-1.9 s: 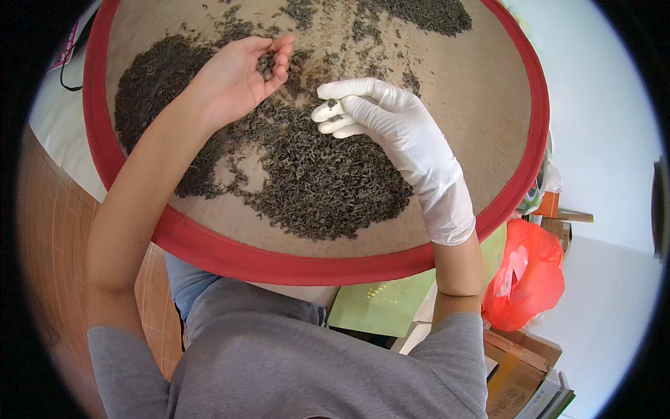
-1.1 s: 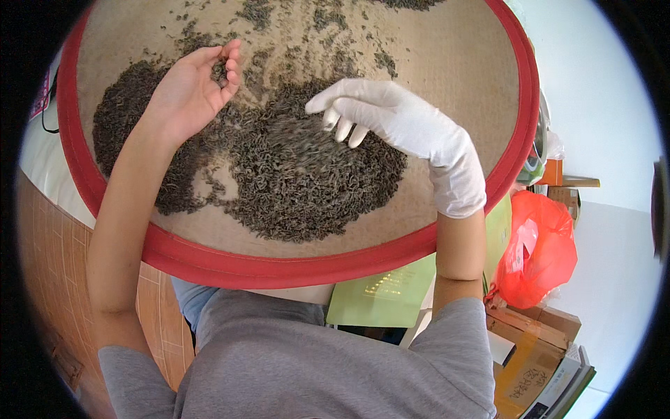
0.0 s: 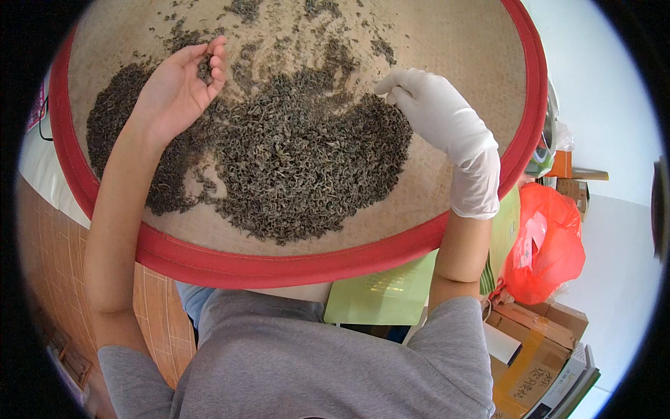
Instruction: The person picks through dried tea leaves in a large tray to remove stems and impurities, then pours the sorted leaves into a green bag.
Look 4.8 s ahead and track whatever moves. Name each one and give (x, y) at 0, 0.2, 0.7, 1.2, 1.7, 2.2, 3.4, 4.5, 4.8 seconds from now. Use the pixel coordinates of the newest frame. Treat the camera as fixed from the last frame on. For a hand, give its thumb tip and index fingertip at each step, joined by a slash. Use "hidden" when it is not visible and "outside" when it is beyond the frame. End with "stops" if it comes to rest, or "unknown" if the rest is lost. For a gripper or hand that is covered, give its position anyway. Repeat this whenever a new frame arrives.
large pile of dried tea leaves: (298, 162) (298, 162) (298, 162) (298, 162) (298, 162) (300, 157) (287, 166) stops
right hand: (392, 94)/(382, 90) (305, 134)/(316, 121) (298, 142)/(301, 135) (307, 118)/(287, 130) (304, 107)/(277, 121) (384, 92)/(391, 96) (312, 127)/(308, 120) (309, 103)/(291, 115) (308, 126)/(307, 92)

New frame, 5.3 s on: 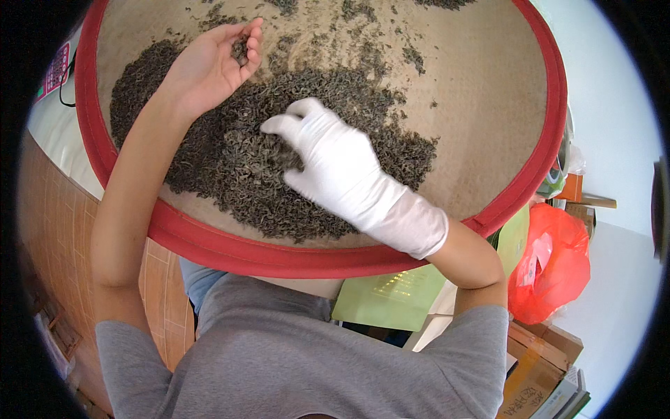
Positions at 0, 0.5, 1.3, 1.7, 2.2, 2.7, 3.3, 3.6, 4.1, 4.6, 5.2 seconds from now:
small bunch of tea stems and leaf bits: (240, 49) (239, 48) (238, 49) (238, 49) (230, 52) (238, 57) (233, 47) (236, 42) (239, 46) (242, 41) (253, 56)
left hand: (242, 27)/(261, 25) (241, 23)/(261, 22) (240, 26)/(261, 24) (241, 25)/(261, 25) (231, 28)/(251, 22) (242, 35)/(262, 30) (233, 24)/(252, 19) (233, 20)/(253, 16) (238, 24)/(246, 24) (239, 18)/(251, 17) (259, 29)/(279, 31)
right hand: (295, 165)/(272, 126) (347, 85)/(330, 76) (320, 108)/(312, 84) (307, 107)/(314, 98) (436, 124)/(440, 126) (393, 116)/(365, 113) (390, 154)/(399, 165) (381, 125)/(378, 126) (288, 203)/(291, 190) (288, 184)/(281, 173) (301, 137)/(294, 135)

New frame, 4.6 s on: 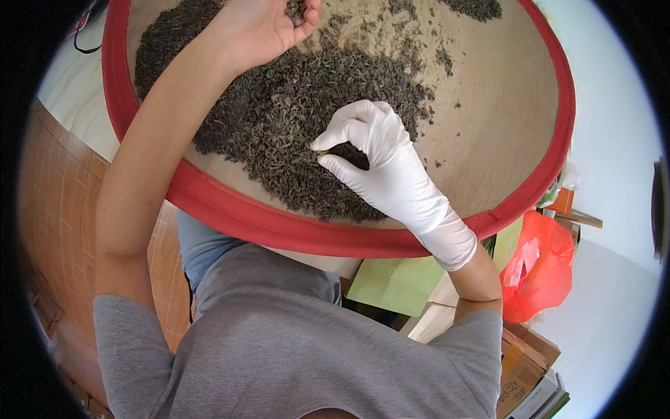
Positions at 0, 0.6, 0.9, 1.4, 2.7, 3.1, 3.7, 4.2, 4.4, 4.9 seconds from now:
small bunch of tea stems and leaf bits: (296, 10) (308, 27) (339, 69) (334, 54) (294, 12) (293, 11) (326, 41) (299, 11) (297, 3) (293, 4)
large pile of dried tea leaves: (309, 126) (309, 126) (309, 126) (309, 126) (309, 126) (309, 126) (309, 126) (350, 139) stops
left hand: outside (320, 2)/(338, 9) (365, 43)/(370, 69) (354, 26)/(367, 40) outside outside (343, 20)/(354, 33) outside outside outside
right hand: (327, 157)/(326, 144) (366, 112)/(356, 108) (383, 79)/(380, 81) (424, 75)/(414, 74) (378, 112)/(380, 96) (391, 96)/(385, 98) (404, 92)/(403, 87) (391, 98)/(369, 89) (419, 91)/(395, 78) (352, 165)/(364, 142)

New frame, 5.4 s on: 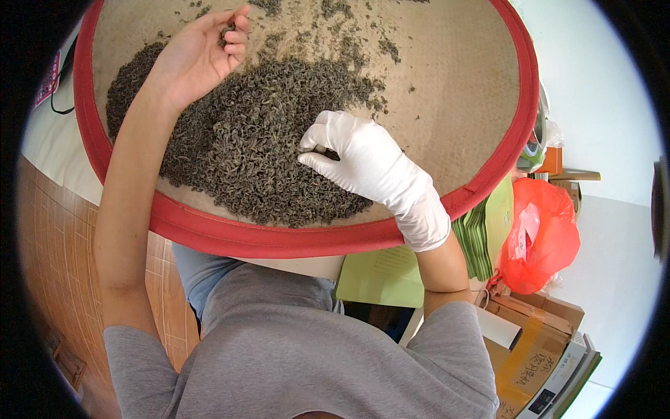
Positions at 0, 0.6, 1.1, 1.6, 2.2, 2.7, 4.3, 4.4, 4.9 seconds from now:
small bunch of tea stems and leaf bits: (226, 36) (269, 68) (283, 89) (233, 42) (220, 35) (223, 40) (238, 48) (241, 48) (257, 68)
left hand: (227, 15)/(247, 13) (286, 43)/(296, 55) (296, 66)/(304, 82) (243, 20)/(259, 22) (223, 14)/(238, 11) (228, 19)/(240, 20) (245, 27)/(261, 33) (248, 27)/(262, 35) (268, 39)/(281, 48)
right hand: (305, 160)/(310, 147) (314, 121)/(314, 125) (347, 81)/(348, 108) (352, 145)/(346, 144) (324, 214)/(297, 175) (297, 69)/(297, 61) (304, 58)/(293, 51) (305, 57)/(292, 50) (292, 45)/(287, 31)

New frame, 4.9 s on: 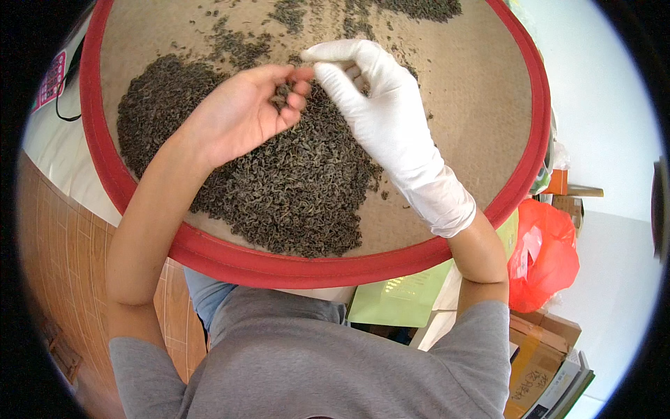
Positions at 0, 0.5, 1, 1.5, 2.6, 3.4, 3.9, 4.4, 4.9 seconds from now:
small bunch of tea stems and leaf bits: (281, 95) (229, 51) (233, 53) (235, 55) (229, 50) (243, 63) (290, 102) (223, 48) (220, 49)
large pile of dried tea leaves: (296, 176) (296, 176) (296, 176) (296, 176) (296, 176) (296, 176) (296, 176) (287, 151) (266, 159)
left hand: (294, 64)/(307, 75) (231, 27)/(242, 26) (234, 30)/(245, 30) (239, 33)/(250, 34) (230, 28)/(242, 27) (251, 35)/(263, 38) (289, 62)/(317, 75) (223, 27)/(238, 25) (220, 25)/(235, 24)
right hand: (321, 76)/(316, 60) (319, 119)/(301, 119) (283, 109)/(278, 100) (303, 77)/(287, 86) (252, 159)/(243, 144) (308, 78)/(273, 82) (309, 75)/(293, 50) (259, 238)/(233, 217) (292, 202)/(265, 163)

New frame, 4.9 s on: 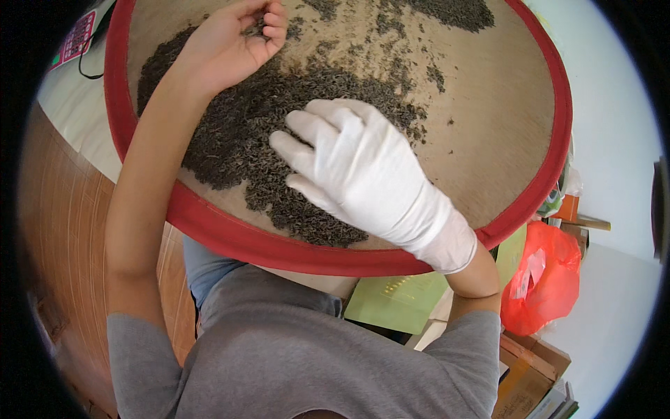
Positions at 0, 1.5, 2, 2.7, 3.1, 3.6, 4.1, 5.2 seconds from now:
large pile of dried tea leaves: (288, 136) (313, 122) (301, 137) (325, 135) (310, 135) (327, 137) stops
left hand: (260, 2)/(276, 3) (264, 4)/(275, 5) (260, 3)/(268, 5) (260, 2)/(270, 5) (262, 6)/(277, 7) (262, 5)/(275, 5) (256, 6)/(271, 7) (273, 8)/(287, 10)
right hand: (307, 183)/(287, 140) (277, 203)/(259, 153) (324, 113)/(316, 102) (397, 89)/(398, 60) (341, 155)/(349, 74) (394, 85)/(391, 66) (416, 120)/(411, 117) (405, 117)/(401, 107)

